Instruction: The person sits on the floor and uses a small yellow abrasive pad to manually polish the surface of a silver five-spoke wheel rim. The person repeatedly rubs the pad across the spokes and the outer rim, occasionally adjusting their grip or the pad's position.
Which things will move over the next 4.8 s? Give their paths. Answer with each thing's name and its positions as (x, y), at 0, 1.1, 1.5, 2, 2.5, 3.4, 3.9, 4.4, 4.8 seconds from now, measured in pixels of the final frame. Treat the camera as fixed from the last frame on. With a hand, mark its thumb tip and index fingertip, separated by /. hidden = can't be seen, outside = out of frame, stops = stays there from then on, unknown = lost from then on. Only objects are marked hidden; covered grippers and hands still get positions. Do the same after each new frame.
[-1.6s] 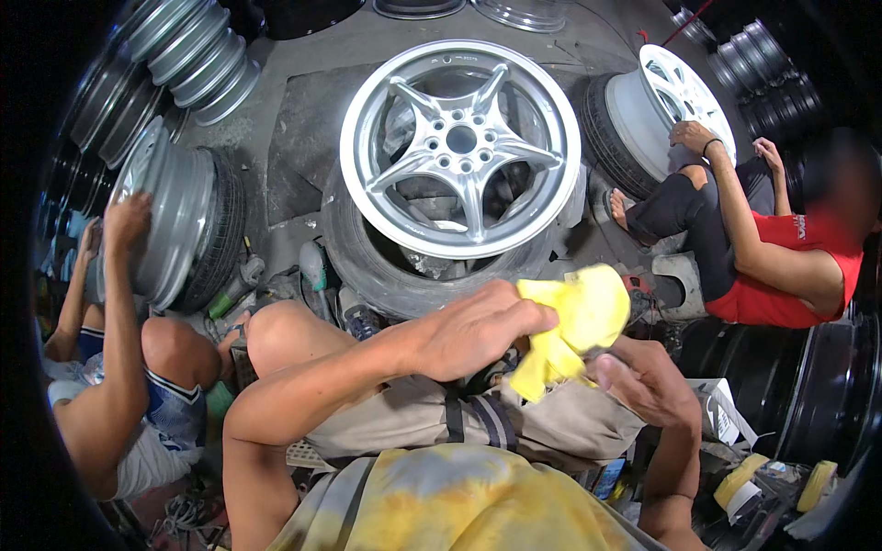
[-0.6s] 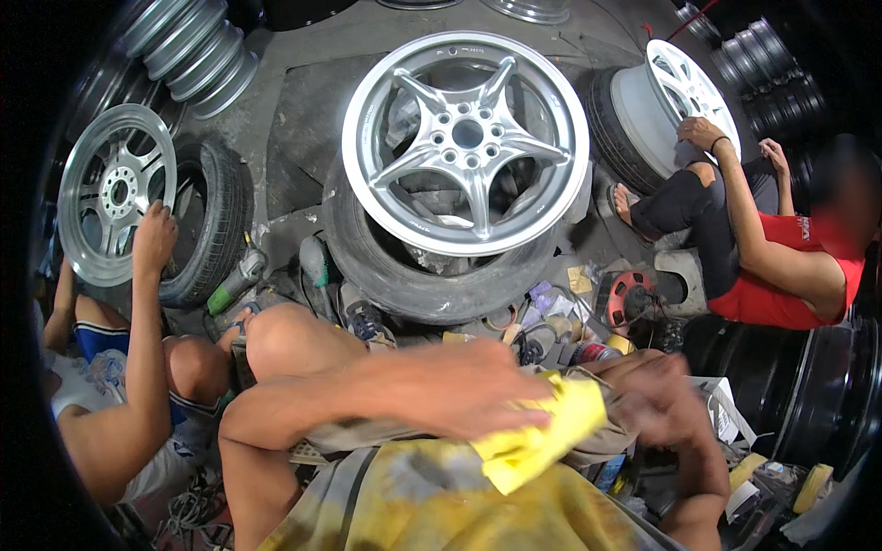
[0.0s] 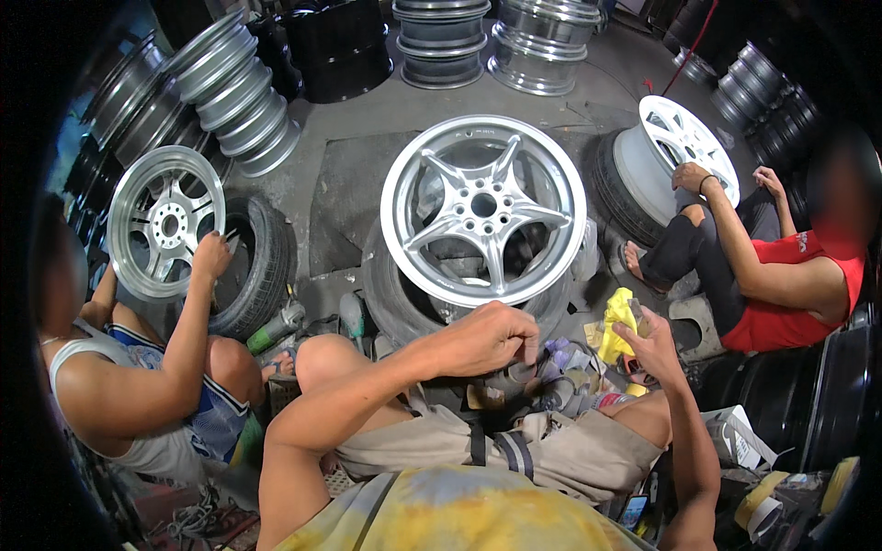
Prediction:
yellow sandpaper piece with putty: hidden (487, 401) (487, 396) (484, 395) (483, 397) (530, 334) (540, 285) (449, 103) (348, 65)
small metal putty blade: hidden (632, 311) (625, 296) (633, 302) (640, 308) (646, 295) (628, 294) (620, 282) (619, 286)
left hand: (516, 345)/(530, 353) (492, 392)/(489, 388) (449, 408)/(441, 411) (434, 399)/(431, 401) (462, 394)/(457, 397) (509, 318)/(512, 314) (510, 274)/(526, 264) (408, 104)/(405, 95) (334, 48)/(317, 42)
right hand: (616, 333)/(619, 323) (628, 324)/(635, 319) (620, 308)/(632, 307) (624, 309)/(630, 304) (638, 319)/(646, 315) (642, 308)/(649, 303) (624, 304)/(636, 297) (616, 292)/(623, 287) (618, 296)/(629, 293)

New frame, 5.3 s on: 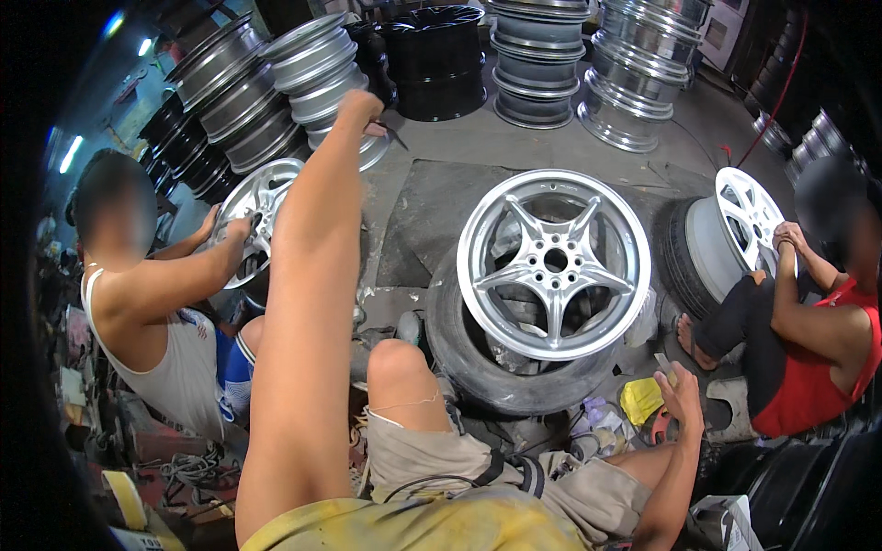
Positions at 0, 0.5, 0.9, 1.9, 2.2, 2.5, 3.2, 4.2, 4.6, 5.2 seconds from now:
yellow sandpaper piece with putty: (390, 132) (602, 294) (594, 314) (589, 322) (579, 304) (580, 309) (578, 287) (587, 315) (586, 334) (603, 358)
small metal putty blade: (664, 365) (670, 359) (661, 335) (655, 350) (635, 330) (610, 305) (605, 121) (661, 244) (671, 277) (678, 301)
left hand: (381, 110)/(376, 109) (571, 273)/(573, 272) (566, 300)/(566, 300) (568, 325)/(568, 328) (552, 309)/(554, 312) (553, 311)/(555, 317) (551, 292)/(553, 296) (552, 312)/(552, 321) (558, 330)/(559, 336) (574, 351)/(576, 354)
right hand: (656, 372)/(668, 370) (658, 367)/(657, 366) (643, 338)/(640, 331) (637, 360)/(645, 351) (618, 362)/(621, 347) (623, 319)/(620, 303) (599, 121)/(598, 111) (598, 147)/(597, 133) (679, 285)/(676, 279) (665, 167)/(665, 153)

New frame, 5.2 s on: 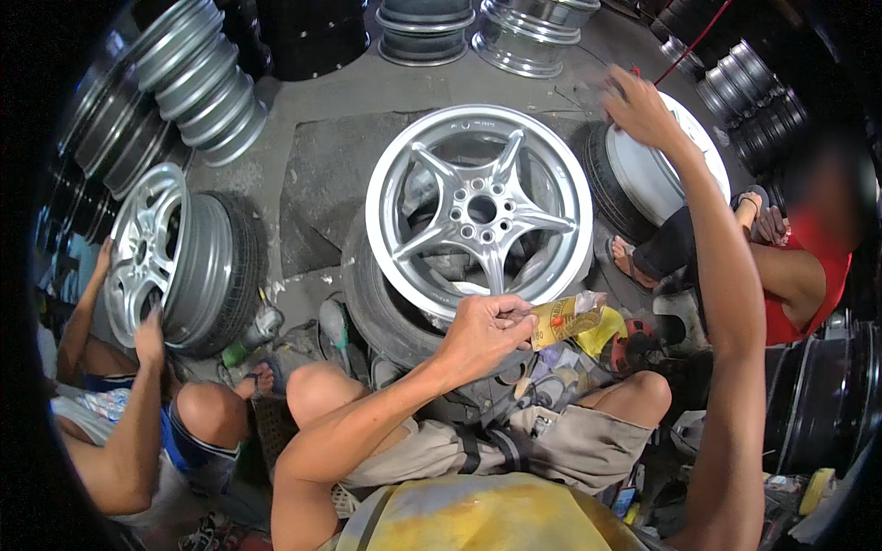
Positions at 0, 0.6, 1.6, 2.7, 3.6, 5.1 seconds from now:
yellow sandpaper piece with putty: (566, 318) (557, 316) (488, 209) (537, 282) (545, 320) (572, 372)
small metal putty blade: (623, 234) (629, 254) (543, 215) (576, 273) hidden (509, 352)
left hand: (533, 317)/(534, 318) (525, 316)/(525, 319) (460, 228)/(462, 235) (509, 280)/(513, 276) (522, 333)/(533, 317) (543, 392)/(561, 368)
right hand: (606, 95)/(603, 80) (637, 260)/(637, 259) (568, 235)/(566, 223) (559, 282)/(566, 270) (578, 293)/(579, 286) (510, 347)/(514, 340)

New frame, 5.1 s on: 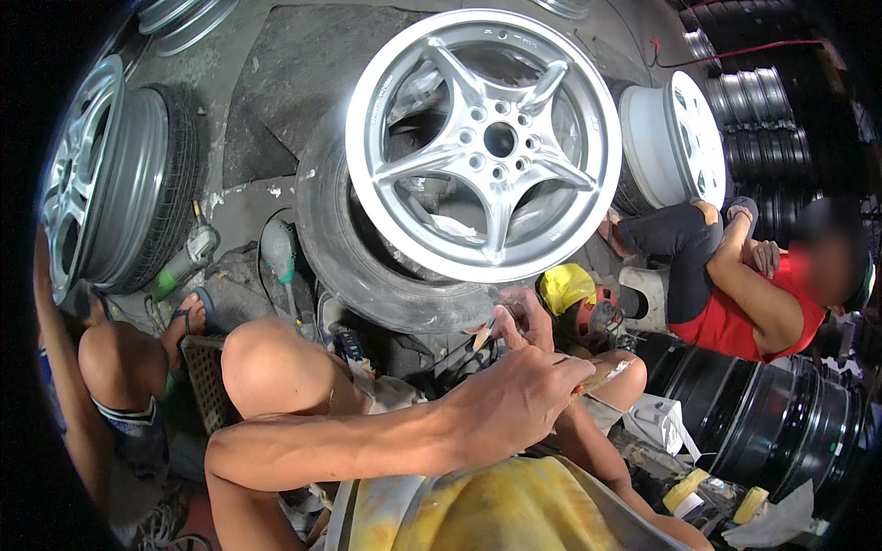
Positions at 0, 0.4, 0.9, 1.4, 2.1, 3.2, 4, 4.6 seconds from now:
yellow sandpaper piece with putty: (601, 376) (609, 366) (586, 339) (595, 329) (589, 300) (613, 357) (581, 268) (584, 273)
small metal putty blade: (496, 314) (472, 300) (468, 301) hidden hidden hidden (596, 298) (596, 272)
left hand: (564, 393)/(587, 367) (570, 392)/(594, 358) (559, 345)/(578, 326) (574, 322)/(589, 307) (565, 291)/(572, 283) (597, 339)/(601, 335) (557, 257)/(559, 244) (562, 263)/(565, 249)
right hand: (499, 309)/(502, 300) (472, 314)/(477, 302) (473, 319)/(478, 302) (497, 328)/(498, 307) (520, 319)/(522, 304) (525, 349)/(526, 324) (604, 316)/(614, 302) (608, 294)/(615, 282)

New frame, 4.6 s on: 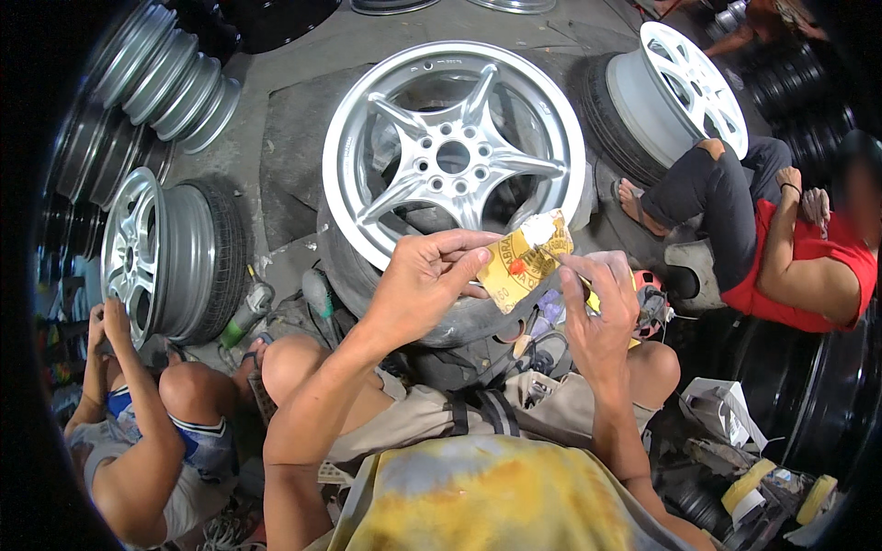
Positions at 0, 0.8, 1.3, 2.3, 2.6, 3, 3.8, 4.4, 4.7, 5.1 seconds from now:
yellow sandpaper piece with putty: (525, 258) (526, 250) (536, 271) (530, 277) (539, 277) (542, 277) (502, 251) (348, 170) (341, 188) (366, 168)
small metal putty blade: (549, 253) (575, 252) (591, 269) (615, 296) (628, 281) (616, 275) (638, 231) (597, 230) (603, 176) (600, 186)
left hand: (490, 252)/(504, 239) (488, 247)/(502, 235) (504, 272)/(507, 266) (503, 274)/(505, 270) (515, 276)/(515, 272) (518, 277)/(519, 270) (462, 245)/(473, 237) (306, 186)/(319, 180) (311, 192)/(321, 194) (339, 177)/(346, 182)
right hand: (570, 273)/(572, 259) (571, 271)/(582, 265) (554, 276)/(572, 254) (591, 290)/(608, 272) (616, 289)/(616, 272) (611, 285)/(615, 274) (617, 234)/(620, 237) (580, 220)/(584, 228) (579, 181)/(597, 181) (575, 185)/(582, 178)

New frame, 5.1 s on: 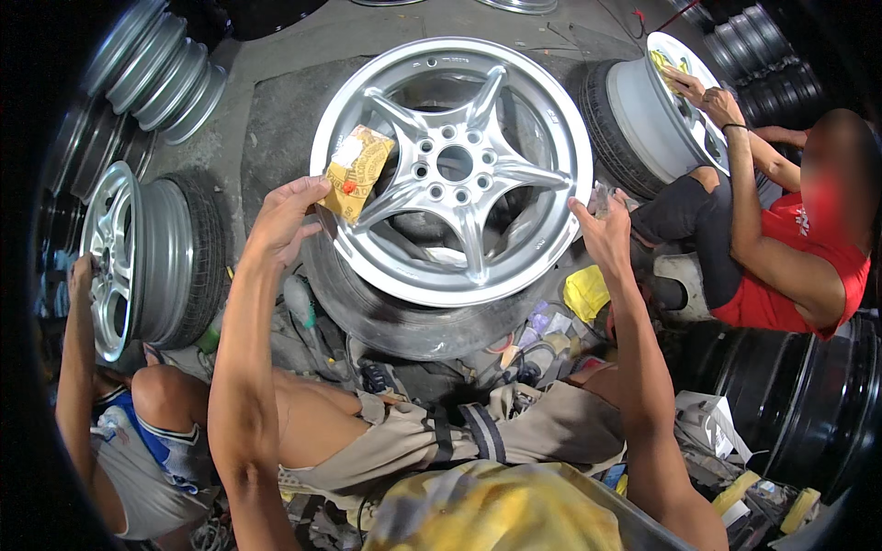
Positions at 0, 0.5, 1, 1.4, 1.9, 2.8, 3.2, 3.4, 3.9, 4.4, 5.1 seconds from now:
yellow sandpaper piece with putty: (356, 172) (362, 165) (343, 152) (354, 125) (270, 97) (247, 92) (204, 115) (204, 116) (369, 135) (443, 180) (492, 228)
small metal putty blade: (601, 201) (610, 178) (587, 237) (557, 310) (579, 327) (567, 318) (561, 317) (548, 318) (499, 286) (468, 249) (518, 278)
silver five-spoke wheel rim: (455, 165) (458, 157) (441, 180) (438, 203) stops
left hand: (327, 181)/(333, 187) (325, 172)/(334, 179) (310, 163)/(319, 166) (319, 125)/(327, 127) (243, 118)/(246, 114) (220, 122)/(221, 118) (185, 147)/(190, 142) (186, 148)/(191, 143) (330, 147)/(339, 140) (387, 187)/(402, 173) (443, 225)/(446, 212)
right hand: (576, 199)/(582, 192) (584, 180)/(585, 185) (560, 243)/(558, 241) (525, 303)/(527, 312) (553, 317)/(556, 325) (555, 328)/(555, 318) (557, 328)/(554, 319) (547, 328)/(545, 323) (518, 306)/(512, 288) (493, 288)/(486, 260) (537, 323)/(543, 296)

